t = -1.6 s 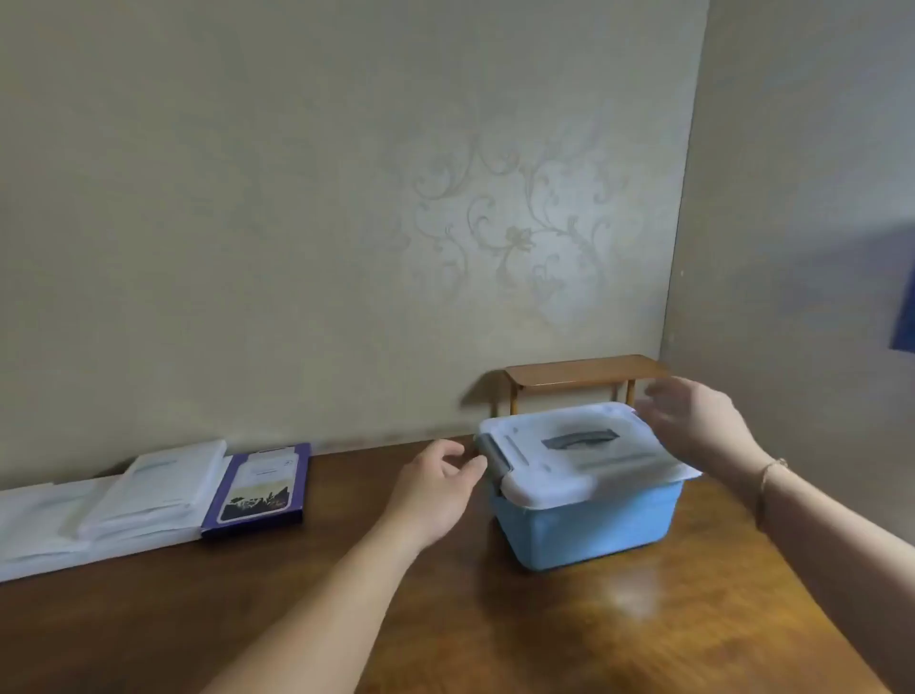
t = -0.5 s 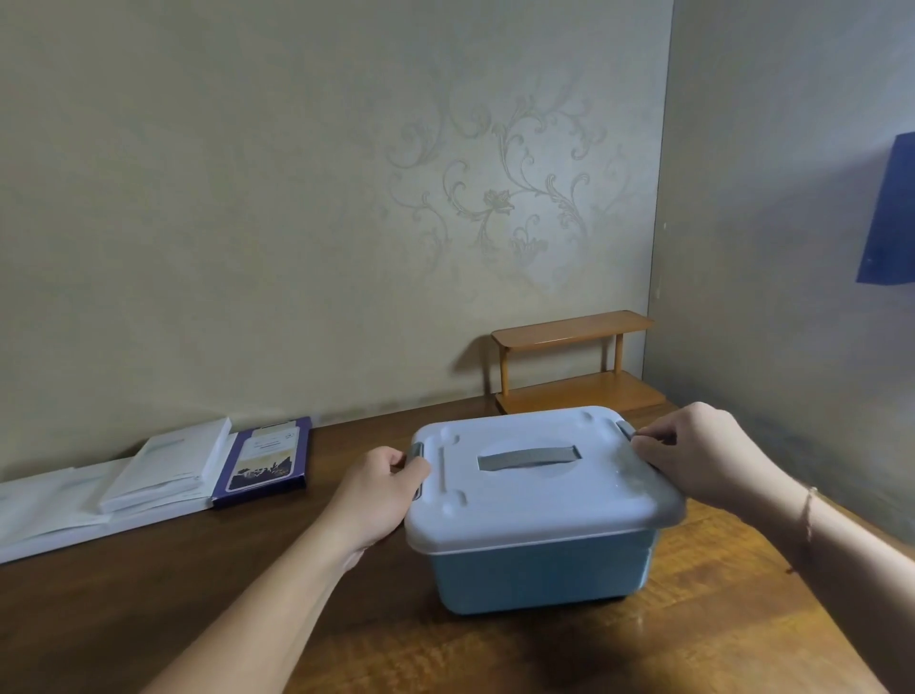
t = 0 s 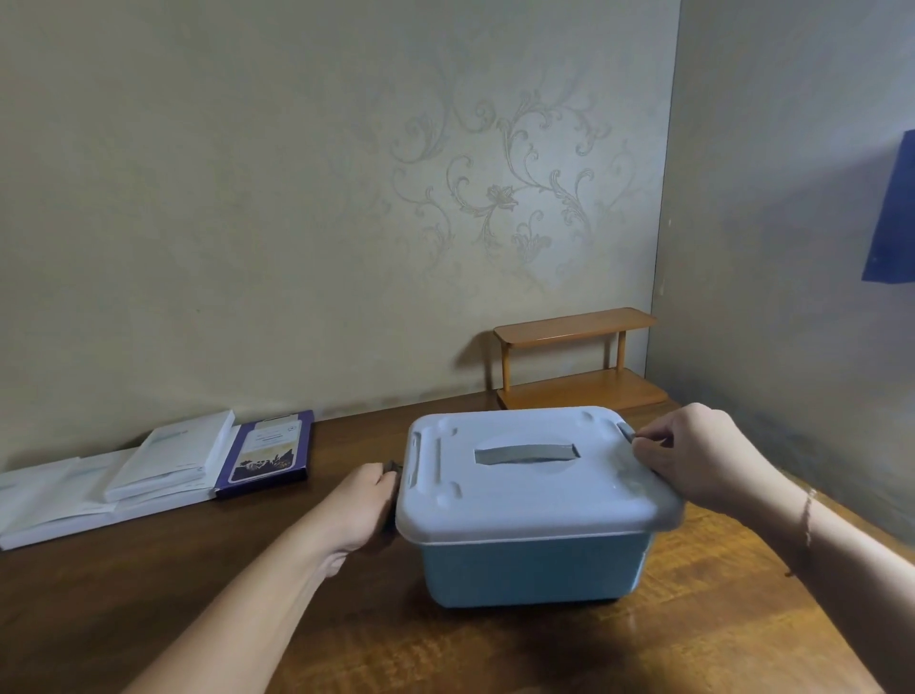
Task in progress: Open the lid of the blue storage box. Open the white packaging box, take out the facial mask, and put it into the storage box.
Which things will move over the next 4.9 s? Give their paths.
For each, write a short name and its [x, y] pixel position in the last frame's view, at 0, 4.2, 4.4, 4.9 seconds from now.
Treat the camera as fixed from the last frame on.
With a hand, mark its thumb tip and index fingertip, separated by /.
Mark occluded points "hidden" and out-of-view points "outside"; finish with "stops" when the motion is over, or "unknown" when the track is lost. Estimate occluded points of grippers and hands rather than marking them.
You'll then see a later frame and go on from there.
blue plastic storage box: [535, 558] [335, 586] stops
white lid with gray handle: [530, 465] [446, 428] stops
left hand: [394, 469]/[407, 497] [228, 598]/[222, 550] [207, 548]/[203, 505] [140, 496]/[120, 467]

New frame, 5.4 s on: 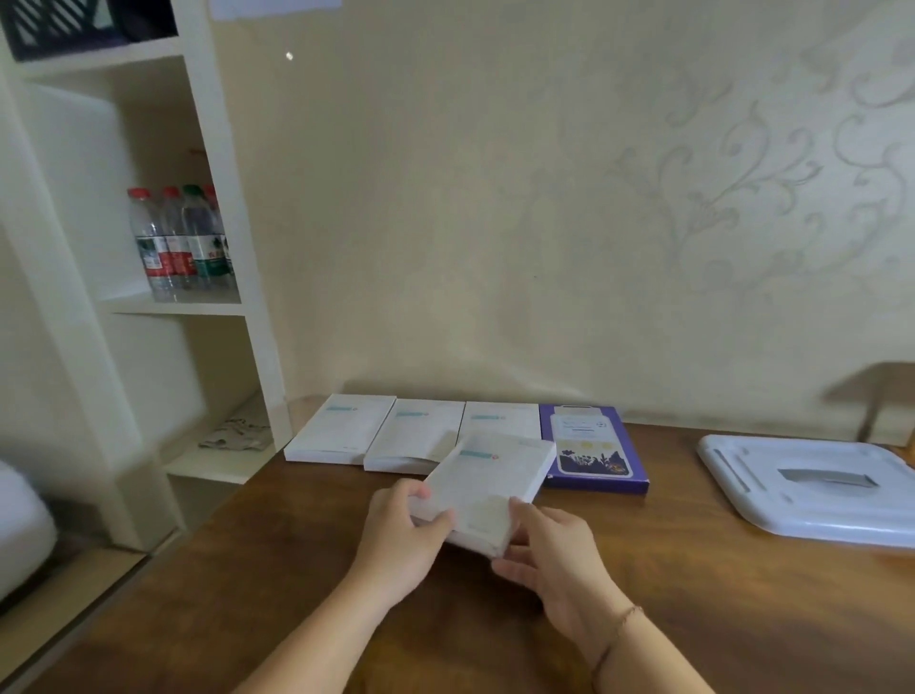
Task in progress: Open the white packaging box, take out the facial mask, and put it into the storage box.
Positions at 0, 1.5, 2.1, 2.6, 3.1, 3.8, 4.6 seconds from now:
white facial mask packaging box: [483, 488] [509, 693] outside outside outside outside outside
left hand: [450, 506]/[434, 482] outside/[465, 642] outside/[477, 660] outside/[486, 679] outside/[474, 676] outside/[455, 682] outside/[447, 683]
right hand: [506, 508]/[513, 517] [603, 628]/[614, 548] [583, 620]/[599, 554] [581, 638]/[607, 583] [592, 606]/[601, 581] [590, 581]/[591, 555] [593, 605]/[588, 625]

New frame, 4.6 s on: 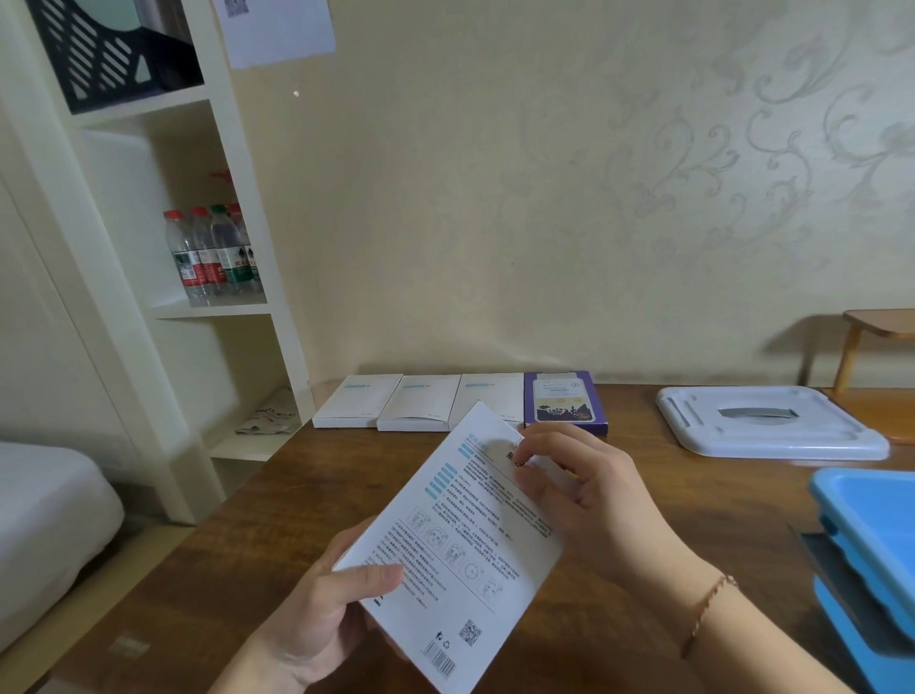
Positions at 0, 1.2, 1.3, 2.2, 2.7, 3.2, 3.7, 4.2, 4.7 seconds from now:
white facial mask packaging box: [459, 544] [458, 550] [458, 552] [455, 556] [461, 554] [492, 481] [529, 551] [551, 593] [556, 620]
left hand: [418, 587]/[431, 526] [416, 564]/[437, 524] [416, 564]/[438, 526] [406, 553]/[425, 524] [418, 544]/[437, 518] [419, 500]/[420, 440] [467, 448]/[473, 449] [476, 453]/[470, 476] [483, 490]/[482, 493]
right hand: [519, 466]/[507, 467] [526, 477]/[511, 469] [527, 478]/[511, 471] [527, 486]/[516, 491] [526, 510]/[520, 469] [554, 464]/[549, 431] [555, 460]/[529, 449] [570, 485]/[538, 512] [581, 505]/[548, 537]

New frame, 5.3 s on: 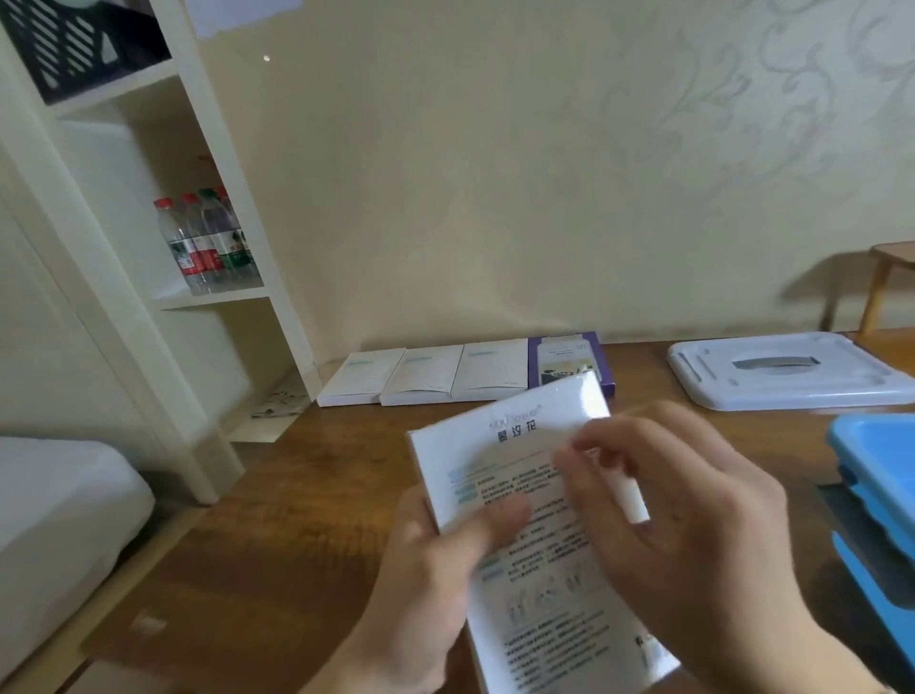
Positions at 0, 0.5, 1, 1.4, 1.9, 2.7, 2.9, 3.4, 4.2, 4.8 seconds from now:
white facial mask packaging box: [543, 551] [533, 550] [523, 535] [520, 551] [519, 525] [515, 528] [541, 559] [524, 543] [518, 541] [538, 549]
left hand: [533, 505]/[553, 466] [561, 507]/[557, 483] [560, 537]/[552, 472] [538, 528]/[542, 495] [544, 516]/[545, 486] [539, 508]/[539, 481] [526, 508]/[551, 497] [534, 499]/[548, 463] [521, 491]/[533, 475] [518, 482]/[515, 430]
right hand: [569, 442]/[578, 432] [544, 455]/[552, 468] [538, 472]/[536, 486] [531, 467]/[539, 485] [527, 447]/[525, 460] [522, 442]/[534, 459] [527, 442]/[545, 453] [511, 459]/[518, 447] [508, 453]/[528, 445] [520, 447]/[529, 452]

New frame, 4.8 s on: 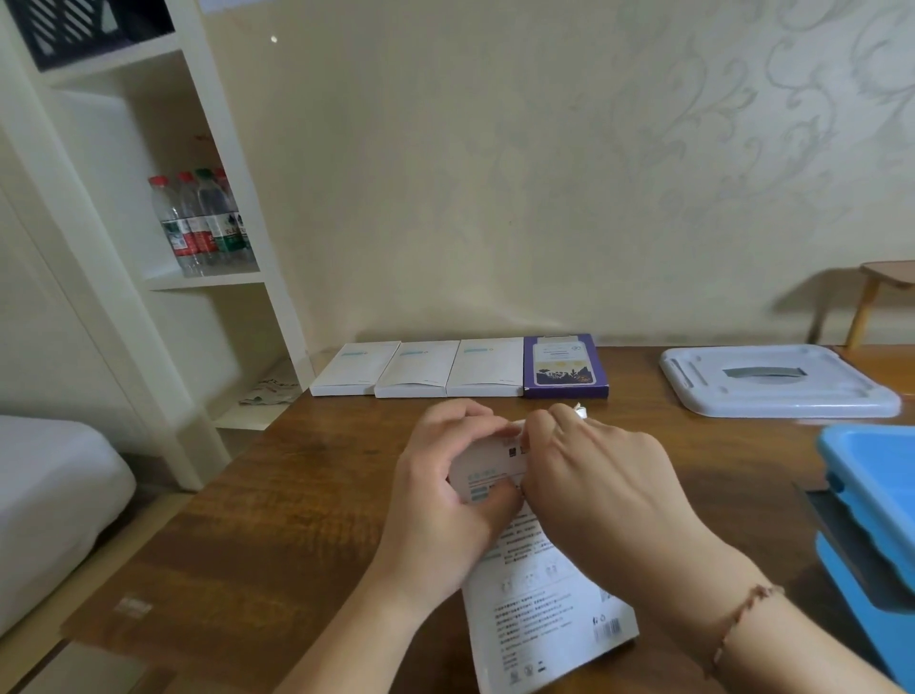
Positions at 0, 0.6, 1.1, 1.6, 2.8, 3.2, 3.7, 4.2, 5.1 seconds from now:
white facial mask packaging box: [536, 544] [539, 542] [546, 550] [542, 558] [543, 557] [540, 553] [547, 552] [506, 496] [504, 527]
left hand: [518, 477]/[518, 425] [514, 458]/[521, 450] [509, 477]/[518, 469] [504, 417]/[510, 426] [481, 413]/[504, 443] [553, 526]/[523, 475] [551, 546]/[435, 421] [517, 519]/[446, 454] [540, 566]/[483, 497]
right hand: [522, 442]/[531, 448] [578, 459]/[577, 437] [557, 493]/[546, 458] [560, 507]/[551, 458] [546, 414]/[554, 420] [562, 429]/[568, 418] [576, 423]/[572, 417] [559, 485]/[558, 489] [548, 559]/[557, 547]

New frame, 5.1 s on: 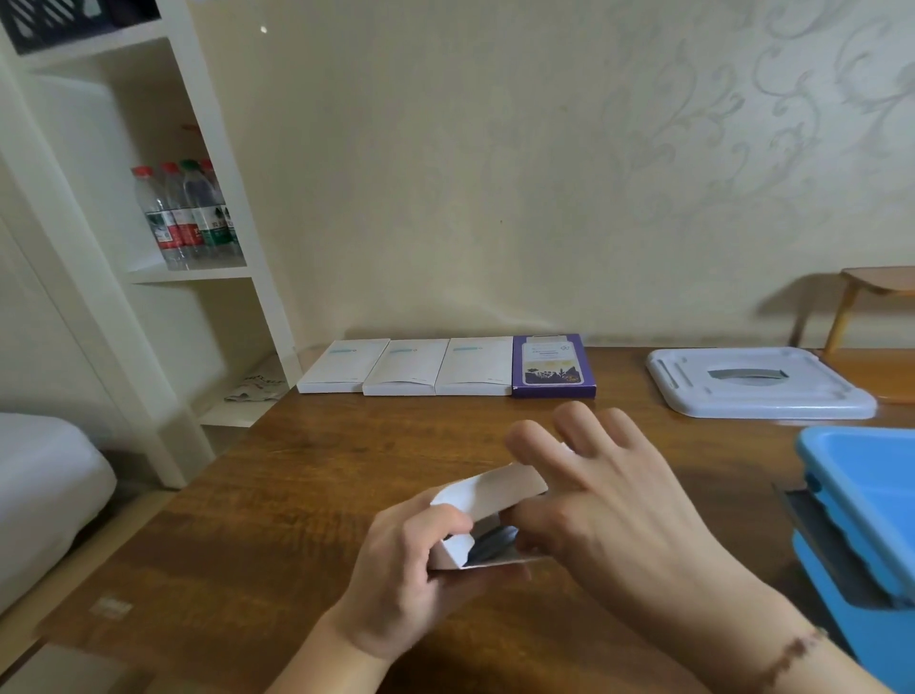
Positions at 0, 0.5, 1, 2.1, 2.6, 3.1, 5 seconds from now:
white facial mask packaging box: [489, 527] [479, 530] [509, 538] [487, 532] [439, 522] [507, 527] [507, 527]
white facial mask sachet: [493, 542] hidden hidden [589, 531] [590, 507] [898, 409] hidden
left hand: [524, 566]/[469, 497] [536, 590]/[547, 534] [474, 637]/[495, 453] [463, 620]/[464, 460] [406, 615]/[410, 454] [831, 355]/[788, 305] outside/[907, 481]
right hand: [533, 558]/[542, 546] [548, 554]/[532, 577] [569, 552]/[554, 547] [571, 519]/[584, 522] [653, 483]/[636, 482] outside unknown

